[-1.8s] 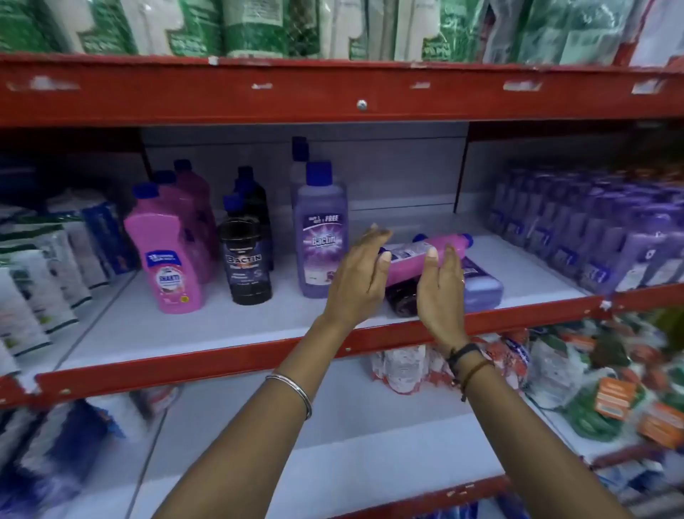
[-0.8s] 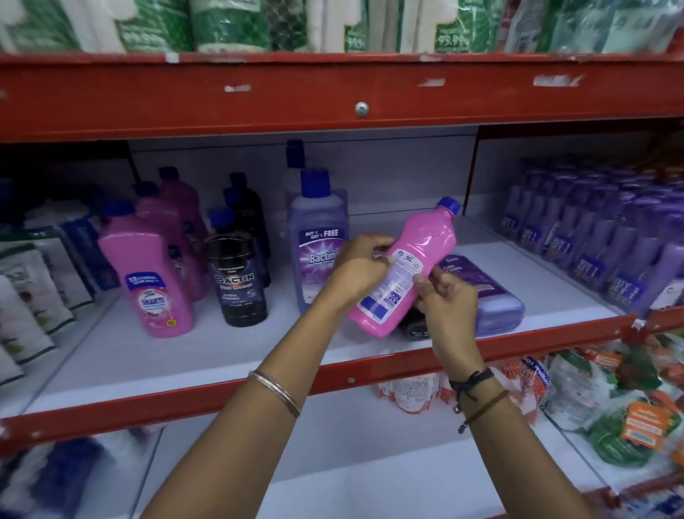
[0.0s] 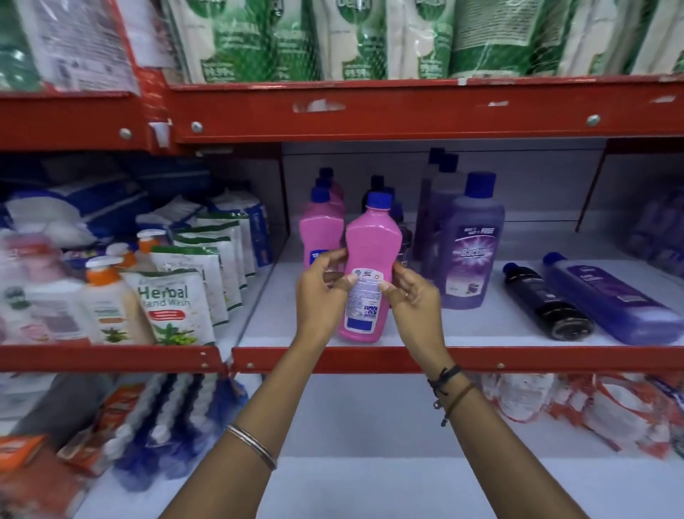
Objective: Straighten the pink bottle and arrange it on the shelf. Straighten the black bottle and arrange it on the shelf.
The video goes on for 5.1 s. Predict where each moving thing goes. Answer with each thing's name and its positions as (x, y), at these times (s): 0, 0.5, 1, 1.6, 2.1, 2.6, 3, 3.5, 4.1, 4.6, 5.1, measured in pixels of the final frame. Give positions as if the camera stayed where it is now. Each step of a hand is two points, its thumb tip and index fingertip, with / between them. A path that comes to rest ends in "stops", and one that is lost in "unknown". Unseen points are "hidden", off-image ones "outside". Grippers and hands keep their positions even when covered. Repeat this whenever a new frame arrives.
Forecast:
pink cleaner bottle with blue cap: (369, 271) (321, 275) (323, 277) (312, 276) stops
black cleaner bottle with blue cap: (546, 303) (546, 303) (546, 303) (546, 303) (546, 303) (542, 299) (550, 280) (474, 270) (395, 283) stops
left hand: (353, 277)/(348, 251) (311, 283)/(295, 258) (311, 292)/(303, 265) (307, 288)/(286, 267) (469, 289)/(465, 270) (535, 295)/(508, 283) (540, 293)/(512, 264) (462, 291)/(449, 261) (371, 297)/(375, 278) (402, 304)/(380, 266) (391, 305)/(375, 272)
right hand: (382, 284)/(382, 260) (334, 287)/(343, 270) (322, 301)/(333, 284) (343, 290)/(349, 273) (512, 276)/(504, 274) (565, 292)/(563, 301) (562, 288)/(565, 278) (475, 295)/(492, 270) (403, 305)/(418, 286) (412, 300)/(405, 286) (417, 297)/(410, 285)

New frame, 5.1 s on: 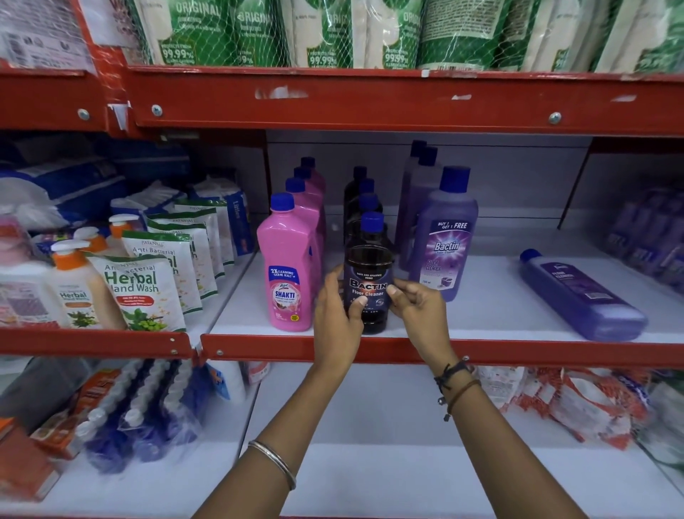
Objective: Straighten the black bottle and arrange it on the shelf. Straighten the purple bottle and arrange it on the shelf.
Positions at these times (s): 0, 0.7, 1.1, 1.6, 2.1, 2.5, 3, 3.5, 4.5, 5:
purple cleaner bottle with blue cap: (582, 295) (563, 291) (563, 297) (564, 265) (474, 264) (463, 266) (463, 266) (465, 263) (468, 269) (468, 269)
left hand: (363, 297)/(348, 264) (545, 276)/(534, 270) (585, 299)/(557, 290) (578, 285)/(553, 259) (475, 293)/(457, 257) (451, 293)/(443, 269) (494, 304)/(442, 260) (467, 283)/(438, 252) (366, 285)/(341, 252) (353, 301)/(352, 265)
right hand: (390, 290)/(384, 278) (585, 278)/(585, 268) (595, 283)/(602, 299) (598, 287)/(602, 267) (495, 294)/(510, 265) (488, 294)/(495, 280) (482, 285)/(479, 274) (517, 271)/(489, 263) (434, 289)/(409, 264) (415, 290)/(397, 273)

